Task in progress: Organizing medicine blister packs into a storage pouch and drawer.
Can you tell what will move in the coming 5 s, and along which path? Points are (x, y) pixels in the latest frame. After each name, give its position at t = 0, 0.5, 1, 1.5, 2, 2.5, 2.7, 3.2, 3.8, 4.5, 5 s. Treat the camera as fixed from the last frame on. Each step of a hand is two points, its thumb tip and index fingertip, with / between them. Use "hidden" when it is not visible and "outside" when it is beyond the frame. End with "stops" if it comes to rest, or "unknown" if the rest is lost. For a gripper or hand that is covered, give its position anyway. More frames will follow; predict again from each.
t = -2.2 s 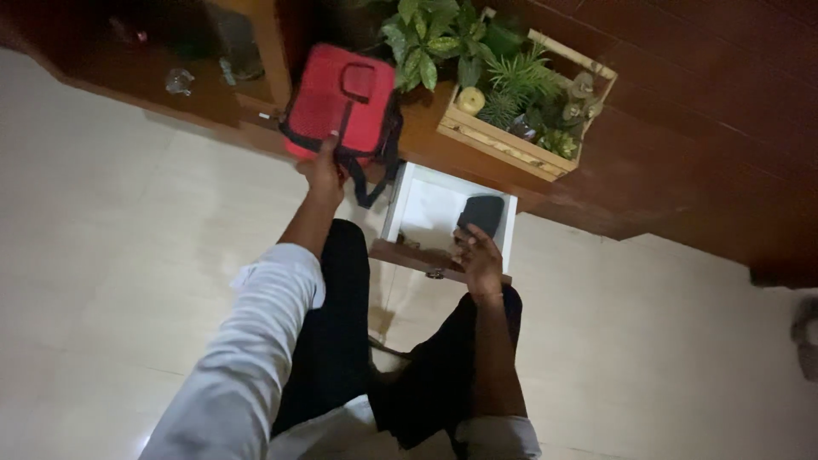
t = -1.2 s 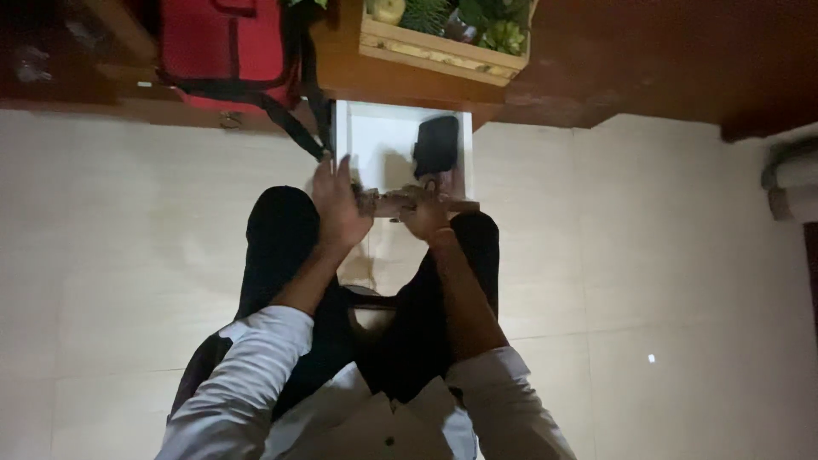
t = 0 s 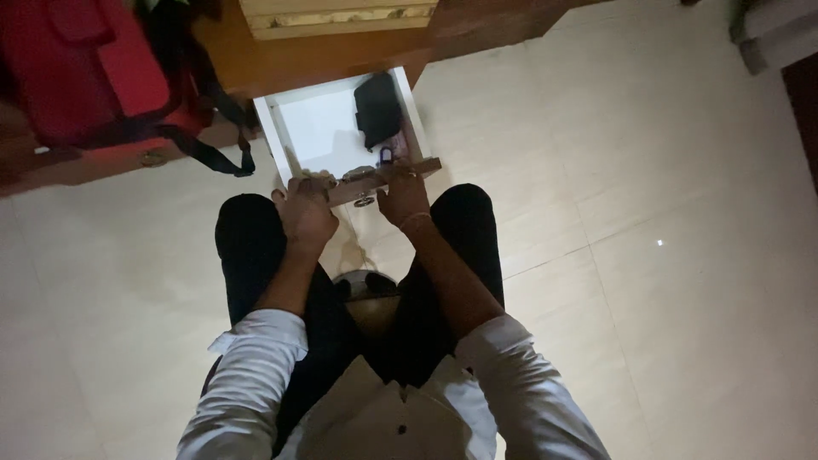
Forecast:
black zippered pouch: (377, 109) (377, 109) (382, 111) (376, 128) (296, 152) (297, 161) (287, 163) (297, 174) (309, 204) (320, 227) (322, 197)
left hand: (324, 214)/(321, 193) (322, 222)/(321, 206) (323, 222)/(320, 208) (330, 225)/(327, 186) (299, 166)/(298, 150) (302, 170)/(295, 153) (295, 167)/(293, 154) (301, 174)/(302, 173) (304, 203)/(319, 184) (314, 225)/(329, 214) (312, 190)/(304, 180)
right hand: (381, 192)/(382, 170) (383, 180)/(387, 163) (386, 161)/(387, 136) (388, 141)/(386, 137) (343, 190)/(346, 174) (337, 201)/(340, 193) (341, 195)/(336, 191) (363, 168)/(363, 169) (346, 179)/(350, 177) (350, 165)/(355, 164) (343, 172)/(335, 165)

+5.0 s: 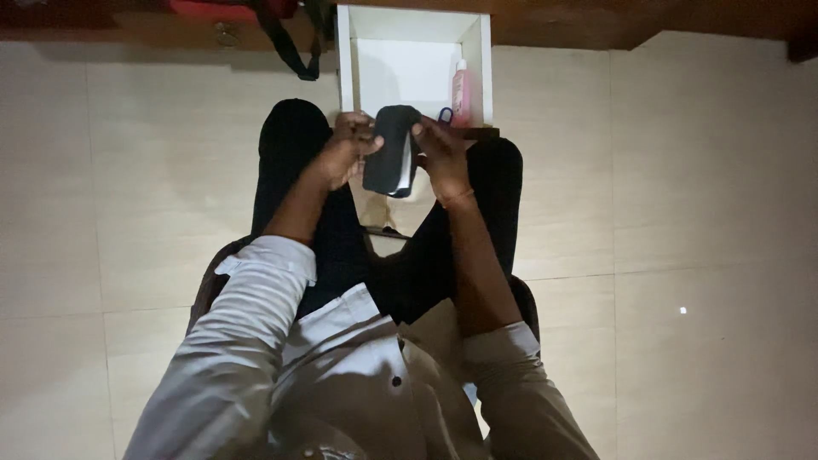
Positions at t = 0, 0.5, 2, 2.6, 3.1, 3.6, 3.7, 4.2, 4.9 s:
black zippered pouch: (391, 151) (393, 158) (389, 146) (383, 137) (395, 142) (392, 140) (373, 125) (363, 139) (402, 204)
small white medicine bottle with orange label: hidden (373, 186) hidden hidden (401, 257) stops
left hand: (379, 142)/(373, 132) (379, 158)/(380, 130) (381, 149)/(371, 122) (384, 130)/(379, 121) (372, 146)/(379, 140) (419, 122)/(409, 116) (386, 136)/(378, 128) (362, 186)/(361, 173) (403, 216)/(378, 161)
right hand: (417, 131)/(410, 123) (410, 148)/(414, 121) (442, 167)/(442, 145) (408, 157)/(410, 136) (369, 196)/(384, 176) (503, 216)/(510, 198) (533, 222)/(536, 211) (531, 202)/(529, 187) (469, 229)/(468, 209)

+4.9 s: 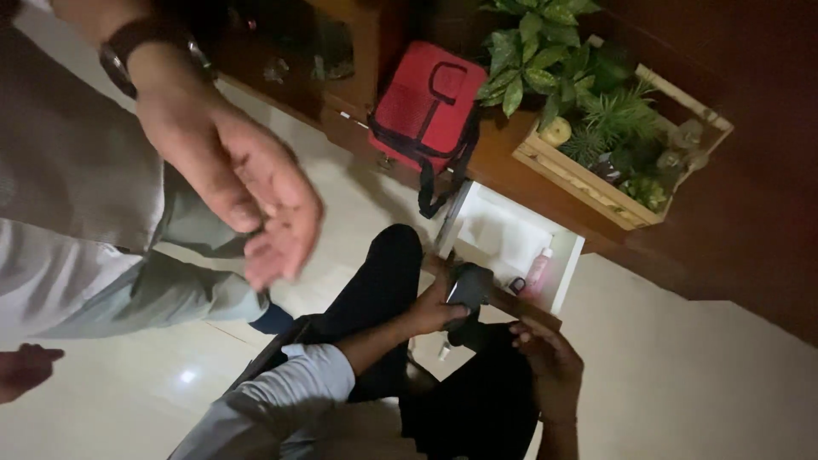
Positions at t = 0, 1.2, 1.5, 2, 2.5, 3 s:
black zippered pouch: (468, 296) (429, 288) (433, 290) (388, 275) (368, 223) (423, 232)
left hand: (468, 308)/(453, 256) (432, 308)/(414, 258) (432, 310)/(424, 272) (385, 304)/(380, 273) (368, 256)/(351, 230) (422, 253)/(416, 224)
right hand: (526, 337)/(528, 318) (467, 331)/(455, 320) (477, 335)/(473, 319) (579, 342)/(580, 331) (507, 343)/(506, 341) (476, 360)/(477, 347)

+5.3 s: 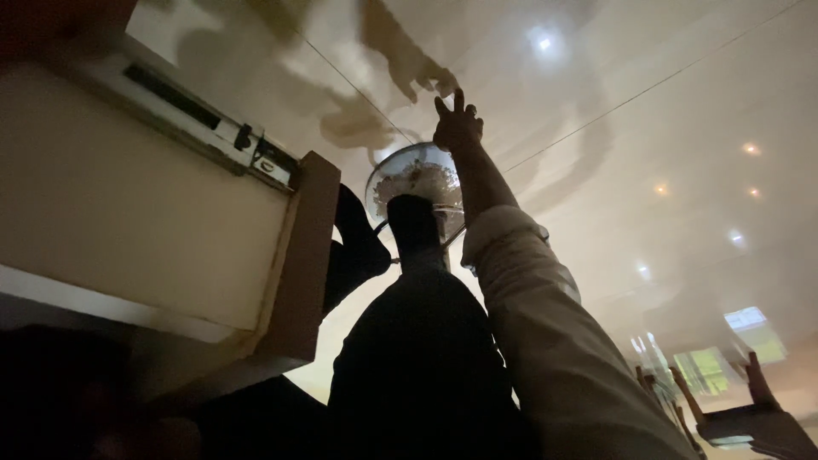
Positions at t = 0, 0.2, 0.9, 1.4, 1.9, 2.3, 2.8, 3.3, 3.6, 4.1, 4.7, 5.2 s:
black zippered pouch: hidden hidden (43, 406) (60, 303) (109, 310) (109, 374) (151, 407) (192, 371) (199, 363) (186, 377) (180, 335) (158, 362)
small white medicine bottle with orange label: (449, 98) (450, 97) (334, 113) (406, 417) outside outside (206, 387) (215, 343) (216, 362) (214, 374) (173, 449) (189, 448)
right hand: (444, 136)/(438, 97) (445, 134)/(442, 95) (333, 168)/(322, 127) (335, 419)/outside outside outside (173, 420)/(169, 384) (189, 381)/(181, 340) (194, 390)/(175, 368) (200, 398)/(181, 384) outside (199, 455)/outside

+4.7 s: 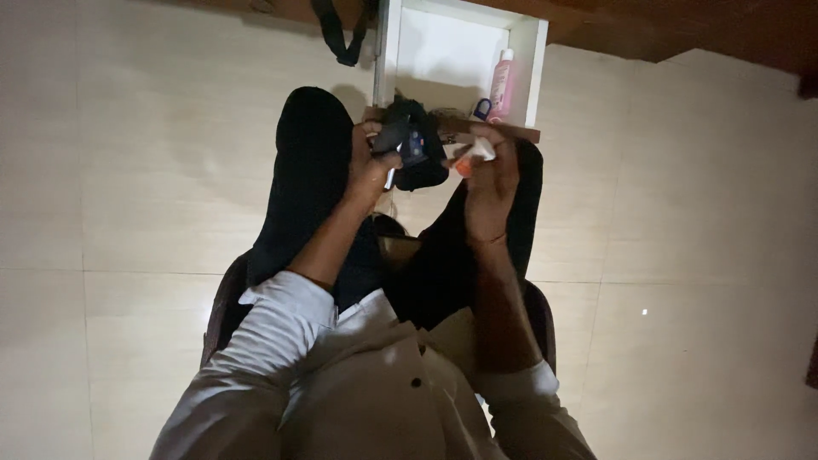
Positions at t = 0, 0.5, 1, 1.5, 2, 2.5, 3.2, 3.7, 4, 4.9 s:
black zippered pouch: (410, 143) (402, 135) (411, 140) (405, 139) (408, 140) (408, 135) (406, 135) (397, 132) (392, 135) (342, 188)
small white medicine bottle with orange label: (473, 157) (407, 174) (408, 181) (410, 183) (417, 160) (414, 164) hidden hidden hidden (360, 235)
left hand: (397, 163)/(381, 127) (391, 157)/(386, 126) (388, 152)/(390, 140) (385, 149)/(391, 132) (389, 152)/(395, 138) (393, 139)/(383, 127) (403, 147)/(408, 134) (404, 140)/(374, 120) (403, 141)/(374, 120) (325, 167)/(311, 161)
right hand: (470, 156)/(476, 131) (410, 182)/(420, 170) (410, 168)/(416, 152) (406, 182)/(413, 170) (418, 161)/(420, 157) (416, 167)/(419, 153) (415, 177)/(423, 159) (406, 184)/(421, 165) (413, 190)/(429, 164) (361, 142)/(356, 130)

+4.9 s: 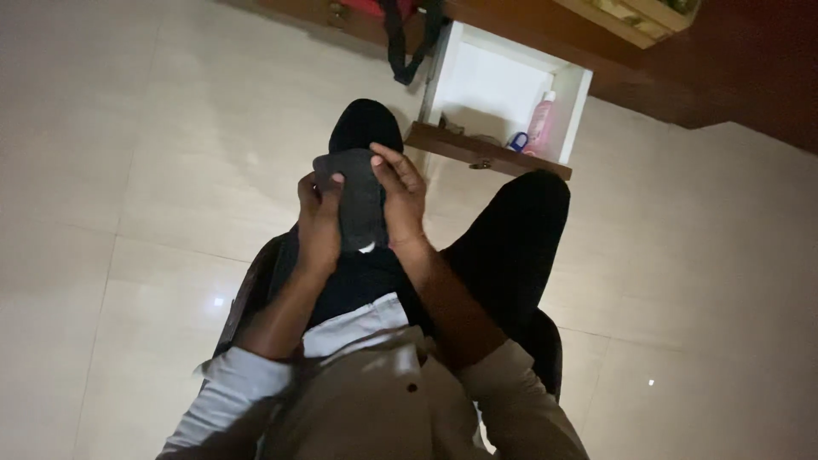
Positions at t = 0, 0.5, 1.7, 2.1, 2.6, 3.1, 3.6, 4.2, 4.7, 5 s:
black zippered pouch: (354, 201) (338, 300) (355, 303) (349, 298) (358, 220) (398, 159) (420, 165) (420, 171) (411, 168) (417, 167)
small white medicine bottle with orange label: (367, 247) (370, 338) (370, 332) hidden hidden hidden hidden hidden hidden hidden
left hand: (340, 178)/(327, 173) (315, 291)/(305, 296) (351, 255)/(342, 272) (338, 239)/(324, 258) (321, 181)/(330, 198) (357, 114)/(378, 118) (380, 121)/(387, 131) (421, 187)/(420, 173) (419, 182)/(419, 169) (423, 180)/(421, 163)
right hand: (376, 158)/(373, 147) (342, 250)/(338, 243) (388, 275)/(376, 266) (396, 308)/(386, 301) (405, 236)/(408, 218) (414, 187)/(433, 151) (419, 185)/(440, 156) (441, 190)/(453, 164) (439, 184)/(445, 170) (440, 188)/(461, 166)

